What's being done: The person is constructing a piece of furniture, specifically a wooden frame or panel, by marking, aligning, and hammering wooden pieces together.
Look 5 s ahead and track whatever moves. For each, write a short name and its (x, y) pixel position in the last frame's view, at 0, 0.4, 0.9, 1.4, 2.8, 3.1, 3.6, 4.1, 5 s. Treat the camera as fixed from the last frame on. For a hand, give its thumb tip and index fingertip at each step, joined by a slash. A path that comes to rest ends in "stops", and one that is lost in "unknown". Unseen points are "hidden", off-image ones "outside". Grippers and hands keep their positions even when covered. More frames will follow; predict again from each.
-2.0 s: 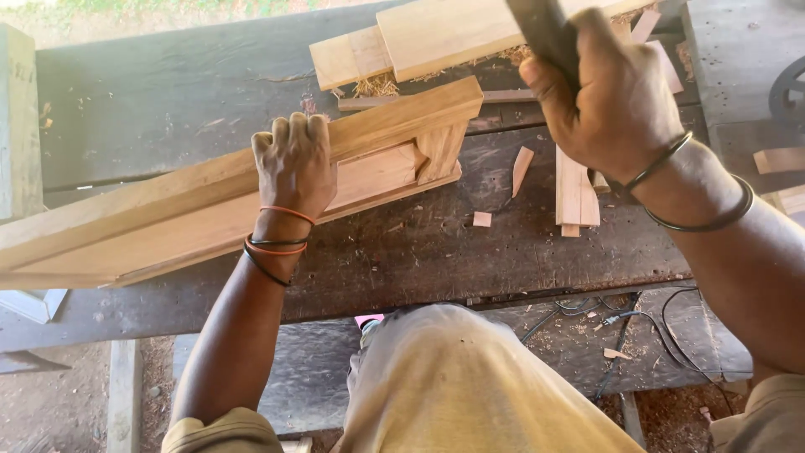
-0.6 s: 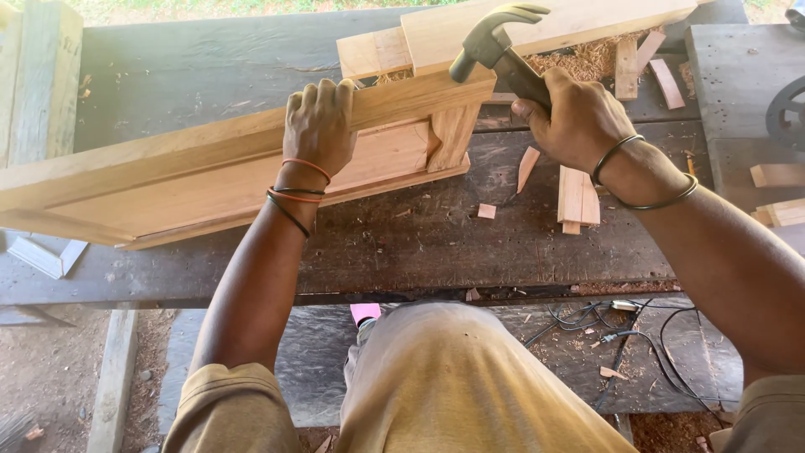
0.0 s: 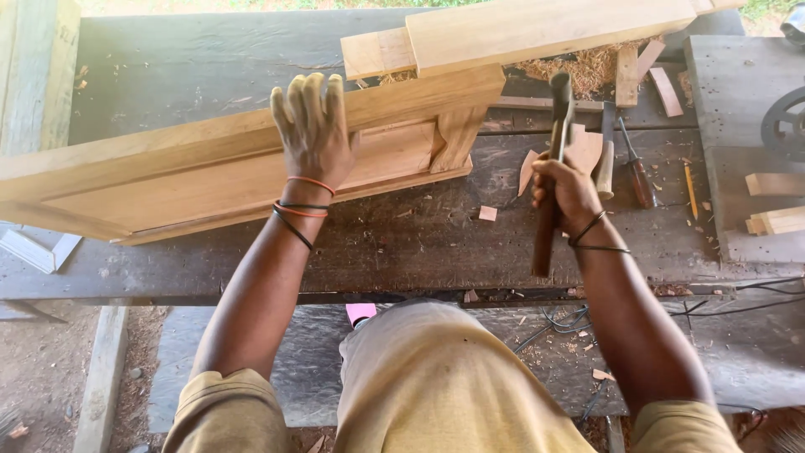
claw hammer: (553, 164) (526, 199) (520, 199) (537, 179) (523, 182) (528, 204) (437, 284) (234, 303) (64, 294)
wooden framed panel: (239, 182) (239, 182) (239, 182) (318, 171) (286, 179) (286, 179) (286, 179) (279, 186) (248, 184)
left hand: (360, 131)/(341, 84) (459, 228)/(458, 212) (479, 186)/(486, 168) (467, 188)/(470, 174) (483, 205)/(487, 185) (396, 253)/(388, 238) (122, 268)/(92, 248) (160, 249)/(149, 233) (139, 241)/(141, 234)
right hand: (533, 164)/(536, 163) (515, 196)/(506, 191) (519, 169)/(505, 180) (527, 153)/(505, 155) (515, 160)/(495, 153) (520, 180)/(503, 175) (423, 282)/(423, 266) (209, 316)/(217, 295) (46, 279)/(64, 268)

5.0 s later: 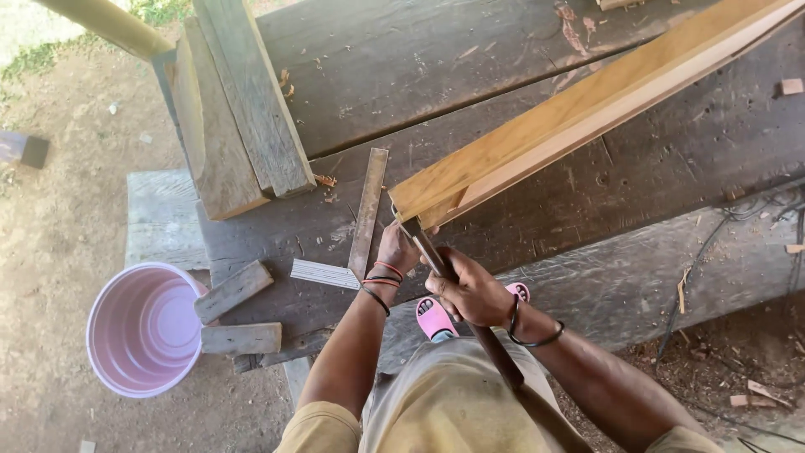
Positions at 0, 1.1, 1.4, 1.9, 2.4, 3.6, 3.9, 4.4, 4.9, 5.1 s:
claw hammer: (453, 289) (429, 293) (422, 288) (418, 293) (404, 289) outside outside outside outside outside
wooden framed panel: (616, 116) (571, 121) (574, 122) (572, 127) (560, 117) (640, 112) (586, 155) (544, 185) (560, 189) (577, 180)
left hand: (436, 229)/(425, 223) (418, 220)/(406, 219) (415, 225)/(407, 220) (412, 225)/(400, 224) (403, 227)/(387, 221) outside (763, 106)/(774, 83) (708, 114)/(706, 98) (707, 105)/(708, 95) (717, 98)/(722, 86)
right hand: (431, 279)/(426, 267) (405, 277)/(404, 266) (398, 279)/(394, 264) (396, 279)/(391, 261) (387, 298)/(376, 265) outside outside outside outside outside

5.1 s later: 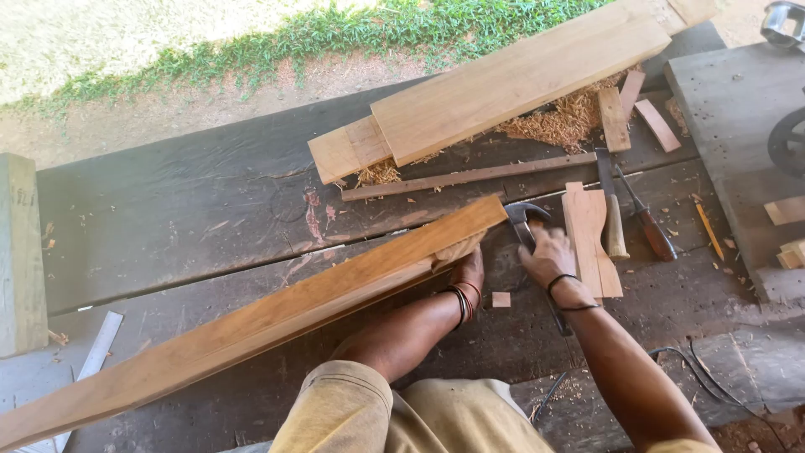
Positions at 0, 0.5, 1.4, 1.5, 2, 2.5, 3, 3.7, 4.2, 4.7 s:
claw hammer: (536, 254) (513, 248) (513, 248) (513, 248) (513, 248) (511, 251) (541, 227) (518, 264) (530, 302) (541, 317)
wooden framed panel: (264, 340) (260, 341) (235, 340) (240, 337) (240, 333) (236, 336) (231, 342) (233, 345) stops
long wooden frame rail: (258, 317) (263, 309) (381, 147) (383, 175) (372, 208) (349, 224) stops
left hand: (440, 256)/(454, 241) (452, 257)/(461, 239) (468, 266)/(467, 250) (461, 277)/(468, 267) (360, 286)/(335, 253) (344, 285)/(323, 279) (346, 293)/(321, 282) (344, 304)/(319, 300) (341, 317)/(320, 311) (338, 318)/(322, 307)
right hand: (520, 246)/(534, 228) (298, 302)/(287, 259) (430, 173)/(420, 141) (431, 190)/(418, 158) (436, 210)/(432, 186) (505, 257)/(522, 241) (554, 217)/(564, 175) (549, 254)/(552, 222) (555, 275)/(556, 247) (545, 294)/(534, 253)

